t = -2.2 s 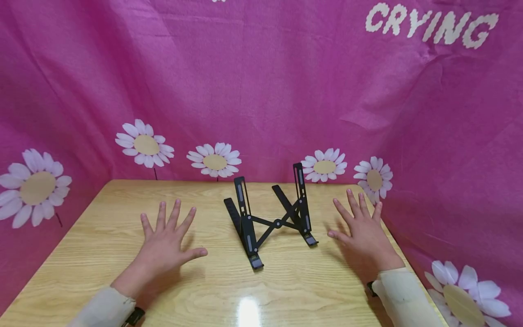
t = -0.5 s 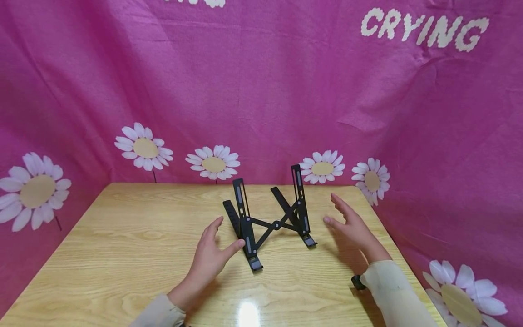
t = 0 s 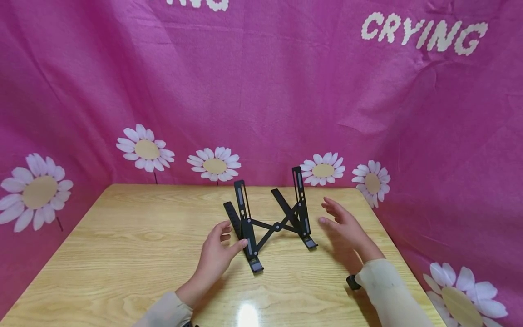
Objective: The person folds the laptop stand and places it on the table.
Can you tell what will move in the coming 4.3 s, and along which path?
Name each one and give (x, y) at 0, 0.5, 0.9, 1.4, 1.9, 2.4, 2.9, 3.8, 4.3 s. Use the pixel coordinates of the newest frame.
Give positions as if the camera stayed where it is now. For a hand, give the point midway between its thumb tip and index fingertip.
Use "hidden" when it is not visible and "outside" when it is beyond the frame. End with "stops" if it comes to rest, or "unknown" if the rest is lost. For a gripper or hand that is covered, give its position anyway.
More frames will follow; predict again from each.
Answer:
black folding laptop stand: (277, 227) (277, 227) (277, 227) (277, 227) (277, 225) (277, 226) (274, 226) (264, 229) (261, 229)
right hand: (322, 204) (316, 207) (315, 212) (314, 212) (311, 214) (308, 215) (307, 219) (300, 229) (297, 230)

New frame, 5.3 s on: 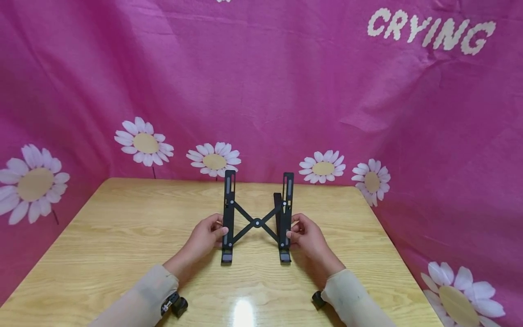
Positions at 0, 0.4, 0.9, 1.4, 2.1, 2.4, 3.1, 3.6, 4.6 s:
left hand: (233, 224) (233, 224) (233, 224) (234, 224) (236, 225) (237, 224) (242, 225) (245, 225) (250, 224)
right hand: (290, 225) (287, 225) (283, 226) (281, 225) (274, 225) (272, 225) (272, 225) (269, 226) (262, 226)

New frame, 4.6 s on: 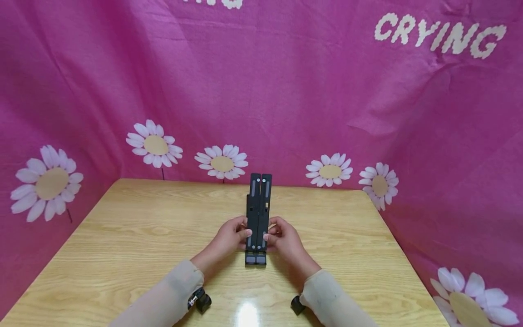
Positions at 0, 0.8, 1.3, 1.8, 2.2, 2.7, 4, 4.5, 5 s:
black folding laptop stand: (258, 216) (257, 217) (258, 218) (258, 218) (258, 218) (258, 218) (267, 219) stops
left hand: (256, 226) (256, 226) (256, 226) (257, 231) (256, 241) (255, 245) (257, 242) (256, 244) (256, 240)
right hand: (269, 227) (268, 227) (269, 228) (270, 228) (279, 206) (276, 180) (286, 183) (281, 183) (289, 185)

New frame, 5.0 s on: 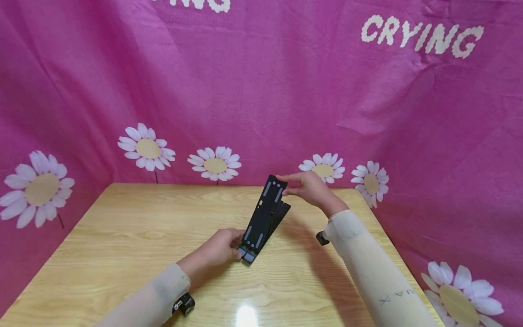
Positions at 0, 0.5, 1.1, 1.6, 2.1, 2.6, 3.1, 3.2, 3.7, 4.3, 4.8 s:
black folding laptop stand: (264, 219) (264, 219) (265, 219) (264, 219) (262, 220) (259, 220) (259, 219) (259, 220) (256, 221) (253, 222) (251, 221)
left hand: (250, 240) (249, 247) (253, 250) (248, 246) (245, 243) (238, 238) (233, 239) (232, 238) (229, 236) (226, 230) (223, 228)

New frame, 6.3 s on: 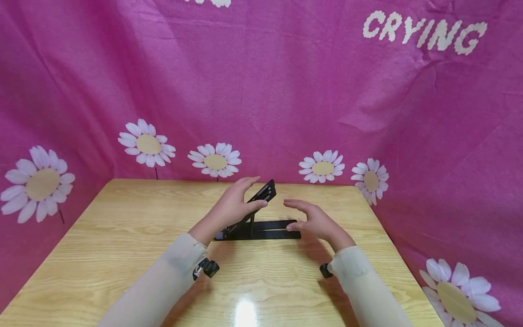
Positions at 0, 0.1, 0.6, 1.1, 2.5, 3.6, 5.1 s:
left hand: (267, 188) (269, 187) (277, 186) (278, 185) (279, 189) (277, 192) (275, 193)
right hand: (287, 212) (288, 214) (293, 222) (294, 224) (295, 230) (296, 237) (292, 239)

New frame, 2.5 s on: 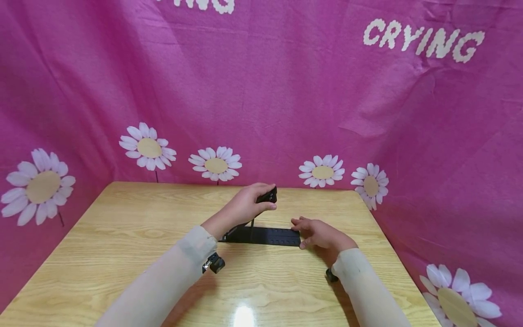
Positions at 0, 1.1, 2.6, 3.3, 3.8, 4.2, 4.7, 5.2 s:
left hand: (279, 193) (277, 196) (276, 197) (273, 197) (272, 197) (269, 199) stops
right hand: (295, 234) (296, 241) (292, 243) (290, 247) (289, 249) (289, 247) (287, 251) (286, 253)

